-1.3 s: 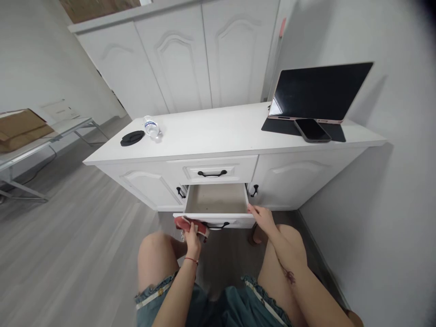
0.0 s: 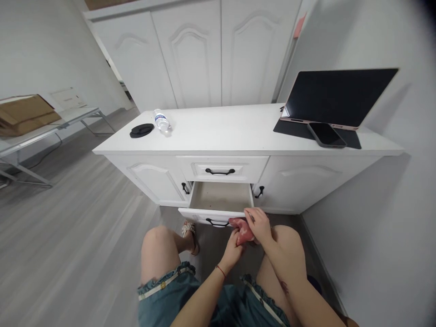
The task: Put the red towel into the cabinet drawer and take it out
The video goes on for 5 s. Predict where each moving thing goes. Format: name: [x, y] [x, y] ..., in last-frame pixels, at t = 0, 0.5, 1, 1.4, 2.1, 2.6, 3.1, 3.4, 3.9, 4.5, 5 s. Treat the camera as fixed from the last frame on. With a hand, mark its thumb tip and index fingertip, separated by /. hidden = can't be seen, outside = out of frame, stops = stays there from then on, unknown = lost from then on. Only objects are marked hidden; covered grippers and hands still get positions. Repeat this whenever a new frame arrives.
red patterned towel: [243, 230] [209, 260] [195, 236] [205, 236] [211, 230] [214, 231] [223, 228] [228, 232] [222, 230] [210, 224] [200, 219]
white drawer with black handle: [219, 210] [219, 210] [216, 207] [215, 195] [212, 185] [216, 188] stops
left hand: [243, 247]/[247, 233] [210, 251]/[211, 245] [193, 229]/[192, 225] [205, 229]/[204, 224] [211, 225]/[211, 222] [214, 227]/[214, 222] [217, 223]/[218, 221] [223, 225]/[223, 220] [215, 226]/[214, 218] unknown
right hand: [246, 213]/[242, 212] [223, 230]/[218, 225] [221, 221]/[219, 222] [222, 207]/[220, 206] [222, 195]/[219, 193] [221, 218]/[220, 212] [238, 225]/[232, 225] [240, 227]/[237, 226] [325, 136]/[333, 133] [223, 185]/[220, 175] [216, 175]/[216, 175]

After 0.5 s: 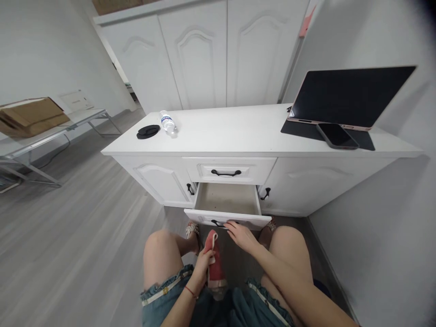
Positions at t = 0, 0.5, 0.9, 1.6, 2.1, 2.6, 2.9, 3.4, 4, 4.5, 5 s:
red patterned towel: [215, 262] [201, 237] [211, 237] [216, 231] [220, 233] [229, 230] [234, 234] [228, 231] [216, 225] [206, 220] [195, 222]
white drawer with black handle: [228, 212] [224, 208] [222, 196] [218, 186] [223, 189] stops
left hand: [216, 252]/[217, 247] [199, 230]/[197, 226] [210, 230]/[209, 225] [217, 226]/[217, 223] [220, 228]/[219, 224] [223, 225]/[224, 222] [229, 226]/[229, 221] [221, 228]/[220, 220] unknown
right hand: [229, 232]/[223, 226] [227, 222]/[224, 223] [227, 208]/[225, 207] [227, 196]/[224, 194] [226, 219]/[226, 214] [244, 226]/[238, 227] [247, 229]/[243, 227] [336, 137]/[344, 133] [229, 186]/[226, 175] [222, 176]/[222, 176] [222, 184]/[222, 185]

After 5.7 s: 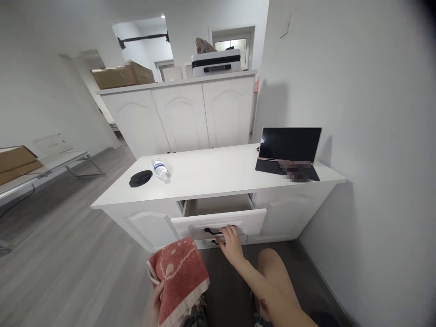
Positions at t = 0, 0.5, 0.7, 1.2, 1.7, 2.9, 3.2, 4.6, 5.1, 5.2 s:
red patterned towel: [179, 280] [172, 247] [175, 232] [187, 220] [211, 229] [208, 212] [207, 209] [242, 218] [243, 233] [239, 234]
white drawer with black handle: [219, 223] [222, 229] [222, 232] [222, 240] [222, 243] [223, 244] [224, 244] [221, 245] stops
left hand: [169, 277]/[177, 276] [162, 246]/[160, 231] [166, 231]/[166, 216] [187, 213]/[188, 210] [212, 232]/[211, 231] unknown
right hand: [218, 236]/[218, 234] [220, 248]/[219, 246] [221, 254]/[219, 251] [223, 266]/[220, 263] [224, 274]/[221, 270] stops

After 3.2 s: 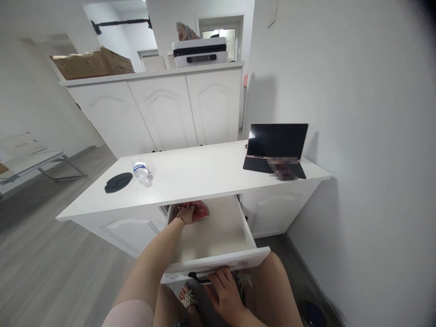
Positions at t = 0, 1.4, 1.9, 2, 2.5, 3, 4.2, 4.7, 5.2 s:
red patterned towel: [194, 212] [230, 220] [230, 236] [227, 238] [205, 248] [193, 251] [175, 244] [88, 275] [167, 270]
left hand: [193, 221]/[194, 208] [226, 231]/[230, 228] [220, 247]/[225, 247] unknown

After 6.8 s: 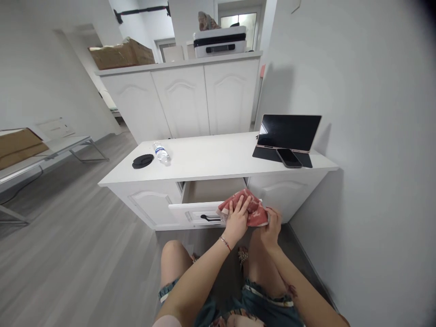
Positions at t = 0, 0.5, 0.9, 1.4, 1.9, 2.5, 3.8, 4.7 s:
red patterned towel: [245, 208] [239, 221] [234, 225] [197, 227] [190, 218] [220, 217] [187, 230] [210, 260]
white drawer with black handle: [215, 206] [214, 206] [215, 205] [214, 206] [215, 205] [215, 204] [215, 205] [214, 191]
left hand: [246, 218]/[251, 211] [247, 226]/[250, 219] [233, 229]/[240, 220] [200, 236]/[201, 224] [201, 217]/[183, 211] [222, 228]/[225, 218] [193, 232]/[188, 223] [213, 257]/[212, 252]
right hand: [264, 217]/[263, 209] [247, 208]/[242, 199] [238, 207]/[234, 199] [237, 206]/[234, 199] [237, 205]/[235, 199] [237, 205]/[234, 199] [216, 219]/[211, 215] [215, 195]/[212, 192]

